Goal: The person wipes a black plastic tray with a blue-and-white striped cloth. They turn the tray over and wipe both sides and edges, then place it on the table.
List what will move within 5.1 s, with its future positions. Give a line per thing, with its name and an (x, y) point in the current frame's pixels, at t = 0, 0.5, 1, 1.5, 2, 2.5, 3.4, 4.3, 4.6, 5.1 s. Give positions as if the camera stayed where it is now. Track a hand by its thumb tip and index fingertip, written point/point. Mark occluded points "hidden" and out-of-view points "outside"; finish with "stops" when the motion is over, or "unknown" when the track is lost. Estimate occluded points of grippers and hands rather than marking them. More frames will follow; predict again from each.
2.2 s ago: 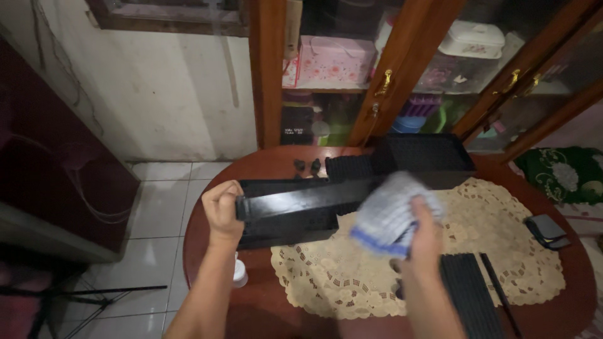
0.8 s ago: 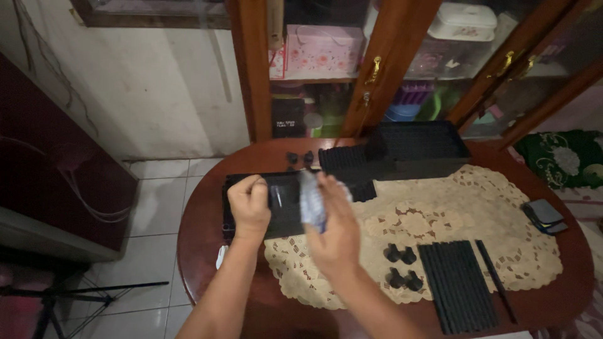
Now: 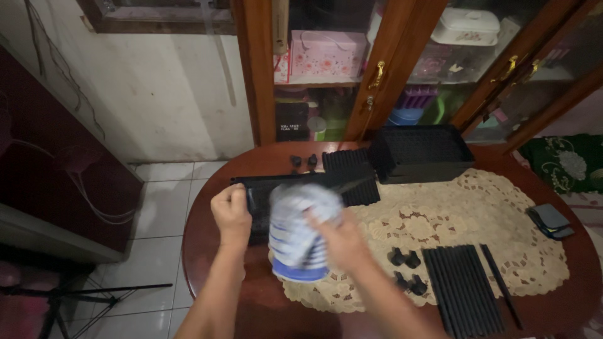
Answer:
black plastic tray: (309, 184) (306, 187) (318, 187) (294, 195) (313, 181) (308, 190) (304, 197) (313, 195) (301, 201) (297, 191)
blue-and-white striped cloth: (300, 231) (409, 184) (373, 182) (308, 201) (276, 210) (312, 252) (327, 244) (389, 220) (370, 224) (395, 195)
left hand: (238, 189)/(244, 199) (235, 184)/(241, 195) (251, 179)/(255, 197) (264, 180)/(262, 197) (257, 176)/(254, 193) (243, 184)/(245, 200) (273, 185)/(261, 199) (246, 176)/(269, 180) (245, 181)/(259, 191) (247, 176)/(244, 196)
right hand: (306, 214)/(307, 206) (424, 166)/(422, 167) (369, 184)/(380, 164) (307, 209)/(321, 177) (282, 225)/(277, 190) (324, 241)/(320, 216) (326, 223)/(315, 201) (391, 187)/(376, 184) (375, 188)/(362, 187) (404, 173)/(402, 170)

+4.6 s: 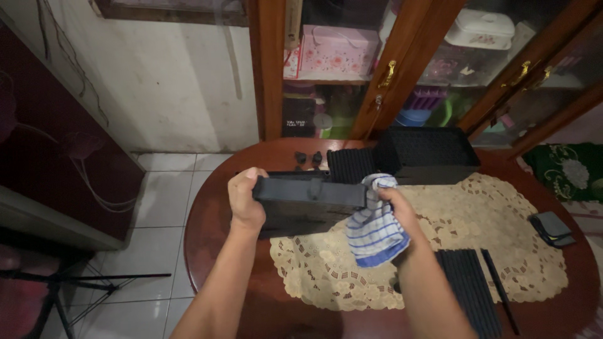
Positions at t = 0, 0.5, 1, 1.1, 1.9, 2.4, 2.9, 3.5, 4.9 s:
black plastic tray: (306, 198) (303, 188) (303, 185) (304, 185) (309, 179) (309, 183) (293, 178) (311, 175) (312, 182)
blue-and-white striped cloth: (375, 224) (402, 196) (340, 193) (340, 197) (368, 241) (336, 206) (301, 204) (318, 244) (408, 181)
left hand: (251, 175)/(265, 186) (254, 170)/(249, 190) (263, 164)/(259, 186) (262, 166)/(257, 187) (260, 169)/(257, 187) (268, 166)/(273, 185) (278, 170)/(282, 185) (258, 166)/(267, 184) (255, 165)/(265, 185)
right hand: (382, 188)/(368, 187) (413, 175)/(410, 172) (342, 207)/(337, 171) (344, 211)/(334, 179) (373, 226)/(371, 212) (339, 206)/(346, 183) (304, 210)/(307, 179) (319, 226)/(315, 213) (415, 173)/(423, 155)

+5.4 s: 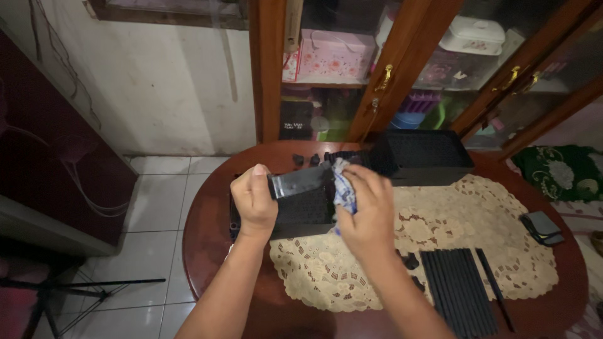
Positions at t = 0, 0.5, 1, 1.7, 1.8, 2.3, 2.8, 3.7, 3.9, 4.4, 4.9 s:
black plastic tray: (311, 181) (310, 185) (312, 174) (310, 172) (308, 172) (305, 172) (304, 174) (293, 188) (296, 188) (300, 186) (309, 179)
blue-and-white striped cloth: (344, 191) (331, 210) (329, 244) (295, 209) (291, 212) (332, 242) (362, 178) (335, 196) (338, 200) (336, 248) (348, 225)
left hand: (258, 168)/(266, 189) (256, 170)/(262, 191) (253, 167)/(259, 188) (274, 171)/(280, 185) (270, 172)/(277, 183) (245, 161)/(256, 183) (249, 162)/(260, 185) (247, 168)/(254, 189) (248, 169)/(259, 186) (235, 165)/(251, 186) (249, 165)/(259, 188)
right hand: (345, 203)/(348, 174) (334, 221)/(339, 191) (335, 234)/(331, 216) (299, 215)/(298, 184) (296, 221)/(290, 191) (334, 222)/(329, 208) (363, 174)/(366, 149) (335, 198)/(325, 172) (340, 212)/(332, 180) (340, 250)/(329, 231) (358, 222)/(358, 194)

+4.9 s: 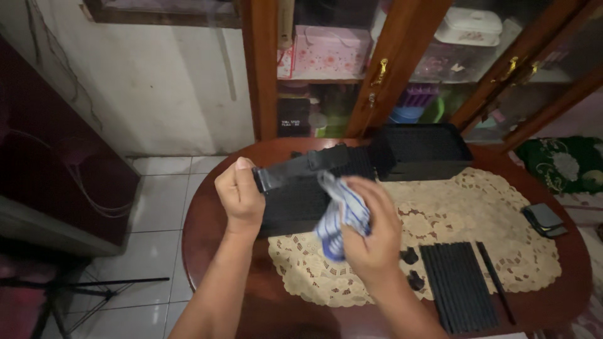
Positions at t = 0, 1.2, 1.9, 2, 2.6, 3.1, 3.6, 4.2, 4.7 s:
black plastic tray: (301, 172) (305, 170) (302, 179) (304, 180) (301, 192) (314, 180) (306, 178) (304, 172) (286, 176)
blue-and-white striped cloth: (340, 217) (334, 238) (322, 234) (325, 234) (390, 221) (443, 205) (414, 194) (388, 173) (301, 175)
left hand: (241, 160)/(252, 183) (247, 160)/(257, 182) (287, 172)/(285, 191) (290, 176)/(289, 191) (259, 166)/(270, 175) (192, 155)/(238, 164) (211, 166)/(225, 176) (226, 163)/(232, 176) (241, 165)/(243, 182)
right hand: (350, 214)/(349, 186) (340, 233)/(335, 212) (324, 216)/(308, 195) (329, 211)/(314, 192) (394, 192)/(387, 183) (453, 171)/(437, 162) (422, 166)/(402, 154) (391, 171)/(401, 154) (301, 184)/(307, 160)

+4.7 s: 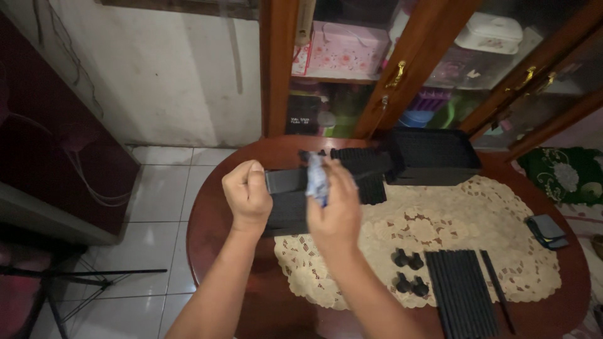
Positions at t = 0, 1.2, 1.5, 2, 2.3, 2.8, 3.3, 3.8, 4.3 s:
black plastic tray: (301, 179) (323, 162) (324, 166) (323, 167) (305, 175) (330, 172) (318, 170) (329, 178) (325, 179)
blue-and-white striped cloth: (317, 179) (419, 180) (424, 166) (370, 170) (323, 178) (277, 197) (346, 220) (424, 177) (387, 173)
left hand: (255, 165)/(256, 183) (232, 156)/(241, 173) (237, 154)/(243, 173) (251, 161)/(254, 178) (263, 160)/(265, 179) (252, 161)/(262, 179) (248, 161)/(252, 183) (247, 166)/(254, 180) (251, 168)/(259, 182)
right hand: (316, 188)/(324, 164) (438, 162)/(441, 156) (429, 159)/(442, 146) (369, 177)/(378, 153) (323, 191)/(326, 164) (278, 211)/(274, 183) (356, 202)/(356, 191) (430, 171)/(447, 159) (387, 175)/(398, 153)

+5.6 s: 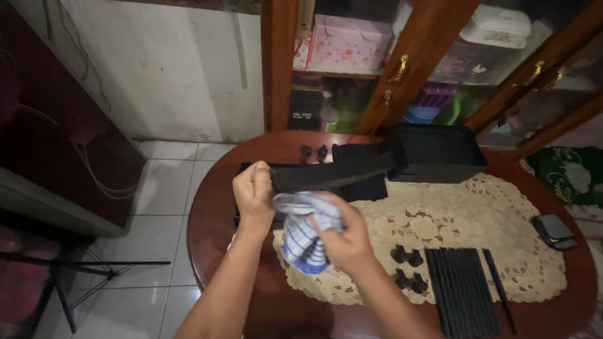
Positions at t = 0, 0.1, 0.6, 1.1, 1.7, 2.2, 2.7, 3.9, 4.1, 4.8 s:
black plastic tray: (328, 174) (330, 173) (332, 177) (324, 184) (334, 180) (318, 182) (317, 194) (319, 180) (313, 182) (305, 171)
blue-and-white striped cloth: (305, 230) (328, 227) (423, 178) (349, 185) (296, 201) (343, 227) (354, 219) (392, 207) (383, 206) (394, 189)
left hand: (260, 167)/(267, 184) (256, 165)/(263, 180) (250, 164)/(256, 181) (264, 169)/(272, 178) (246, 175)/(269, 188) (244, 177)/(272, 187) (272, 184)/(289, 182) (249, 155)/(268, 162) (246, 163)/(262, 177) (242, 161)/(254, 171)
right hand: (313, 222)/(309, 201) (335, 214)/(335, 196) (429, 175)/(435, 162) (349, 192)/(350, 167) (296, 215)/(293, 184) (343, 211)/(333, 188) (352, 199)/(348, 182) (396, 180)/(373, 174) (387, 180)/(366, 175) (410, 169)/(403, 166)

